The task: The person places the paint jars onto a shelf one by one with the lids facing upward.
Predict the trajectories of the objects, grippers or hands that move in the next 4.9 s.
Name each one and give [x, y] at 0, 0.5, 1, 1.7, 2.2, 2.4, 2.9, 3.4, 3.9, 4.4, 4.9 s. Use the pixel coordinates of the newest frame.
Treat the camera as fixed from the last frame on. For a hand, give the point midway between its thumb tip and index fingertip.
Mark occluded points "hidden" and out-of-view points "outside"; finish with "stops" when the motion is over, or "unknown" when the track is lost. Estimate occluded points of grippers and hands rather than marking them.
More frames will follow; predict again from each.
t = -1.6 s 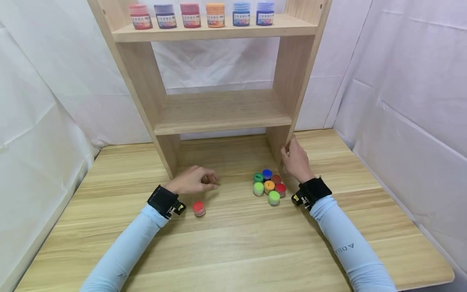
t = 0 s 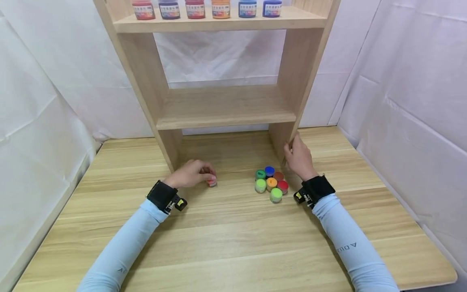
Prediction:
red paint jar: [212, 180] [212, 177] [213, 176] [212, 176] [213, 175] [215, 173] [221, 166] [229, 151] [246, 123] [266, 79] [294, 21]
left hand: [215, 179] [216, 180] [217, 179] [216, 179] [216, 180] [218, 177] [224, 168] [232, 152] [247, 122] [269, 78] [299, 19]

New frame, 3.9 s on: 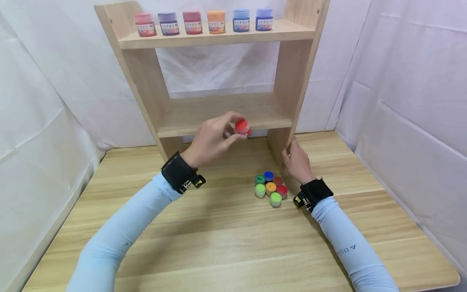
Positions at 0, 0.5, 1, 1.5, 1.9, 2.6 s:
red paint jar: [243, 128] [259, 87] [283, 34] [288, 21] [292, 19] [288, 20]
left hand: [244, 128] [262, 85] [287, 32] [293, 16] [298, 11] [293, 15]

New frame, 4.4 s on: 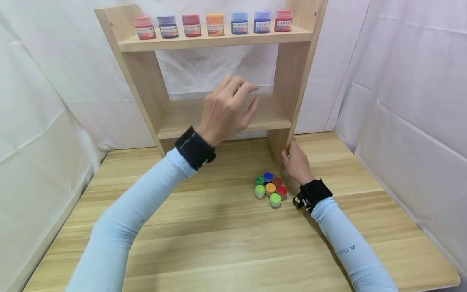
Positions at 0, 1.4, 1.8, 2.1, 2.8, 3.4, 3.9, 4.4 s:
left hand: [257, 91] [175, 147] [159, 147] [159, 144] [166, 147] stops
right hand: [286, 142] [285, 142] [285, 141] [286, 141] [287, 161] [267, 173] stops

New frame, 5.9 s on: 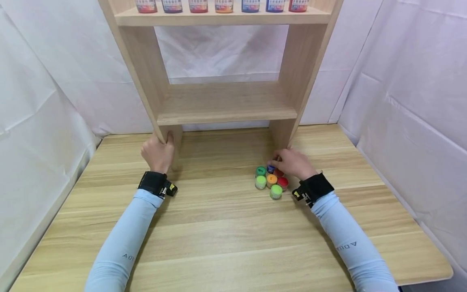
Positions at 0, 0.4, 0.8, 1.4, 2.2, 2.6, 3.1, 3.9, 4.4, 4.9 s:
dark blue paint jar: [271, 169] [272, 165] [274, 160] [274, 154] [278, 138] [281, 117] [283, 105] [281, 100] stops
right hand: [271, 163] [269, 165] [270, 159] [271, 155] [278, 137] [282, 116] [281, 102] [281, 97] [281, 97] [281, 101]

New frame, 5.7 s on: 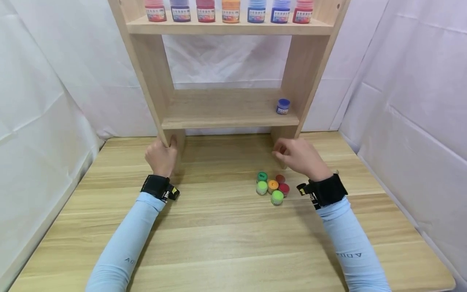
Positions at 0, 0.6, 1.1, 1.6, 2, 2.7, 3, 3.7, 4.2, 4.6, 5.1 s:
reddish-brown paint jar: [280, 179] [280, 179] [280, 177] [280, 176] [280, 175] [277, 173] [276, 171] [275, 163] [275, 154] [275, 144] [273, 136]
right hand: [277, 152] [274, 176] [277, 180] [277, 179] [277, 175] [278, 174] [278, 171] [276, 164] [276, 154] [277, 144] [275, 136]

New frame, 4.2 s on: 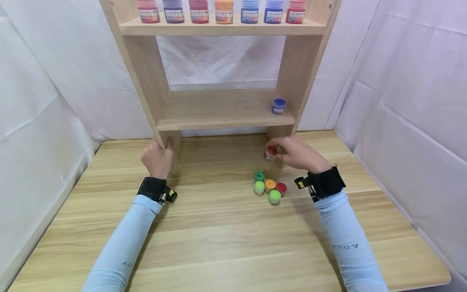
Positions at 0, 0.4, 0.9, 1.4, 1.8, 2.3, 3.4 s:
reddish-brown paint jar: [271, 153] [272, 143] [269, 136] [272, 115] [268, 112] [264, 110] [263, 107]
right hand: [272, 153] [273, 144] [271, 135] [274, 114] [268, 108] [265, 108] [263, 105]

